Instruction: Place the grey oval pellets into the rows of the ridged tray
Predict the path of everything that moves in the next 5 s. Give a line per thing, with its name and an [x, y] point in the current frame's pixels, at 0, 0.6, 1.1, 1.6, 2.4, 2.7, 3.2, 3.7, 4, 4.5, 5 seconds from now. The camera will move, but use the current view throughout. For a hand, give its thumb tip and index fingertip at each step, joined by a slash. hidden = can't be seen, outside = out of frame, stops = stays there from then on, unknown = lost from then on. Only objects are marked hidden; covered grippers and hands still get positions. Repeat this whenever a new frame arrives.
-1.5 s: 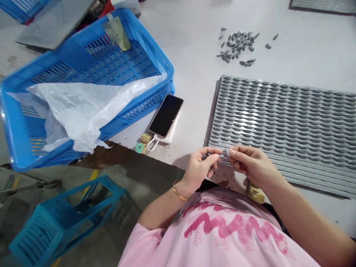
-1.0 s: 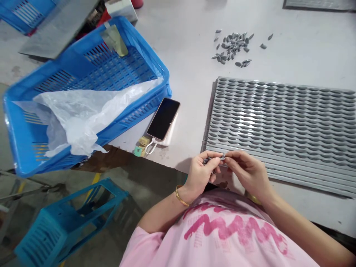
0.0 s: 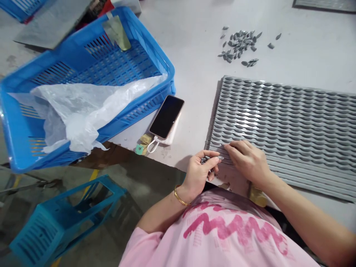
handful of grey oval pellets: [205, 160] [215, 164] [217, 173] [213, 172] [195, 167] [198, 168] [207, 172] [210, 172] [207, 171] [208, 172] [206, 166]
grey oval pellet: [221, 158] [232, 163] [232, 148] hidden hidden hidden hidden hidden hidden hidden hidden
left hand: [220, 158]/[218, 156] [232, 162]/[225, 163] [223, 158]/[218, 159] [219, 155]/[214, 159] [194, 154]/[197, 153] [196, 150]/[206, 151] [203, 152]/[217, 165] [210, 158]/[215, 156] [208, 160]/[206, 160] [213, 158]/[216, 162] [222, 163]/[216, 167]
right hand: [231, 150]/[224, 146] [234, 167]/[231, 163] [240, 152]/[231, 148] [236, 157]/[231, 149] [221, 152]/[214, 149] [219, 153]/[215, 150] [211, 163]/[207, 162] [224, 163]/[221, 160] [230, 153]/[227, 153] [228, 152]/[225, 152] [226, 171]/[222, 168]

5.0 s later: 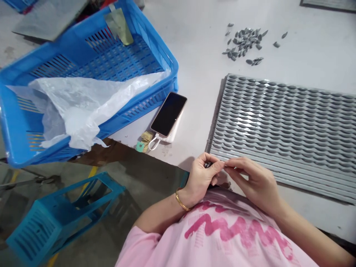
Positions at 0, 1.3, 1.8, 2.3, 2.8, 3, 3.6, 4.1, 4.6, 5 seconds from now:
handful of grey oval pellets: [208, 165] [211, 170] [206, 167] [193, 164] [194, 164] [195, 164] [194, 164] [189, 164] [191, 164] [199, 171]
left hand: [225, 162]/[218, 166] [211, 155]/[218, 150] [201, 152]/[213, 149] [188, 151]/[199, 147] [187, 150]/[199, 147] [188, 150]/[199, 146] [184, 149]/[199, 143] [173, 148]/[194, 142] [174, 148]/[197, 143] [183, 151]/[207, 148]
right hand: [228, 171]/[224, 167] [226, 165]/[222, 157] [233, 159]/[233, 154] [224, 157]/[217, 155] [224, 159]/[216, 153] [221, 162]/[215, 156] [229, 168]/[225, 159] [221, 162]/[216, 159] [220, 160]/[216, 158] [208, 169]/[203, 164]

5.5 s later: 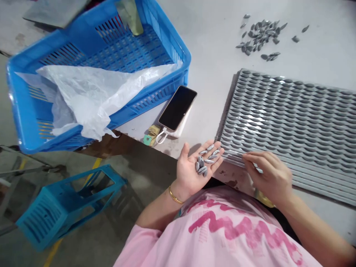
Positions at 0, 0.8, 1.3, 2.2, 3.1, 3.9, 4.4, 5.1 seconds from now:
handful of grey oval pellets: [205, 162] [210, 164] [214, 169] [212, 167] [213, 178] [205, 171] [204, 170] [209, 172]
left hand: [188, 142]/[213, 141] [192, 144]/[219, 142] [197, 146]/[225, 146] [195, 144]/[223, 144] [204, 154]/[229, 158] [195, 147]/[220, 150] [193, 146]/[218, 149] [198, 147]/[224, 151]
right hand: [247, 161]/[242, 160] [238, 159]/[234, 152] [246, 160]/[242, 156] [249, 161]/[244, 156] [248, 163]/[243, 161] [234, 158]/[232, 158] [235, 158]/[234, 160] [237, 164]/[233, 155]

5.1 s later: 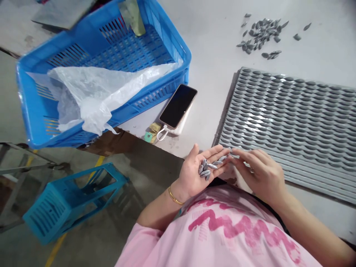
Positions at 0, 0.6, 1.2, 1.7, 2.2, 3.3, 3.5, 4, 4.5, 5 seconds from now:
handful of grey oval pellets: [207, 168] [209, 165] [209, 166] [209, 171] [200, 169] [197, 160] [196, 160] [199, 163] [202, 163] [200, 160]
left hand: [197, 144]/[222, 147] [199, 142]/[221, 144] [199, 142]/[223, 145] [198, 145]/[225, 148] [192, 146]/[213, 147] [208, 156]/[207, 160] [208, 156]/[205, 161] [210, 160]/[212, 160] [201, 156]/[209, 154] [206, 161]/[206, 153]
right hand: [235, 161]/[231, 151] [255, 164]/[249, 160] [255, 165]/[242, 157] [228, 170]/[220, 163] [232, 166]/[229, 165] [234, 164]/[228, 160] [229, 162]/[222, 157] [229, 162]/[223, 157] [222, 169]/[221, 169] [222, 170]/[218, 169]

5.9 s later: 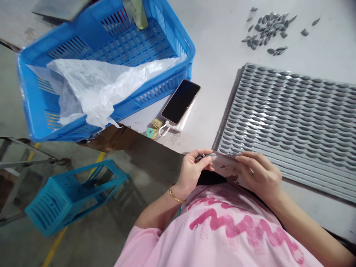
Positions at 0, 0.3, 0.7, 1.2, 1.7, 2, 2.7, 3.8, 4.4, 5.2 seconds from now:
handful of grey oval pellets: [202, 158] [203, 159] [204, 159] [219, 168] [221, 163] [223, 163] [233, 160] [257, 160] [265, 161] [245, 159]
left hand: [213, 158]/[212, 153] [215, 159]/[215, 154] [217, 159]/[217, 154] [238, 169]/[239, 165] [230, 164]/[228, 159] [234, 164]/[232, 161] [252, 161]/[247, 158] [250, 140]/[266, 145] [291, 162]/[280, 162] [256, 155]/[248, 150]
right hand: [241, 162]/[233, 160] [237, 167]/[229, 159] [237, 165]/[230, 155] [239, 170]/[235, 171] [251, 166]/[243, 160] [252, 168]/[245, 159] [256, 169]/[254, 161] [274, 153]/[271, 143] [290, 164]/[286, 157] [263, 152]/[259, 148]

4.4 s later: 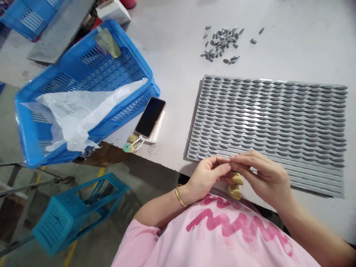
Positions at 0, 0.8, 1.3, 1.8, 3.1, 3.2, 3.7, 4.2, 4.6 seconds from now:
handful of grey oval pellets: [218, 166] [205, 165] [208, 166] [213, 173] [210, 170] [211, 170] [212, 171] hidden hidden
grey oval pellet: hidden hidden hidden hidden hidden hidden [245, 166] [230, 163] [222, 161]
left hand: [233, 166]/[232, 165] [212, 161]/[208, 156] [216, 161]/[215, 157] [221, 160]/[218, 163] [202, 150]/[214, 154] [204, 149]/[218, 154] [211, 156]/[217, 158] [228, 177]/[222, 175] [210, 164]/[210, 164]
right hand: [237, 167]/[231, 161] [227, 155]/[223, 152] [230, 156]/[224, 151] [224, 166]/[218, 160] [225, 165]/[219, 155] [219, 169]/[212, 163] [247, 169]/[251, 169] [229, 178]/[222, 176] [231, 168]/[223, 163]

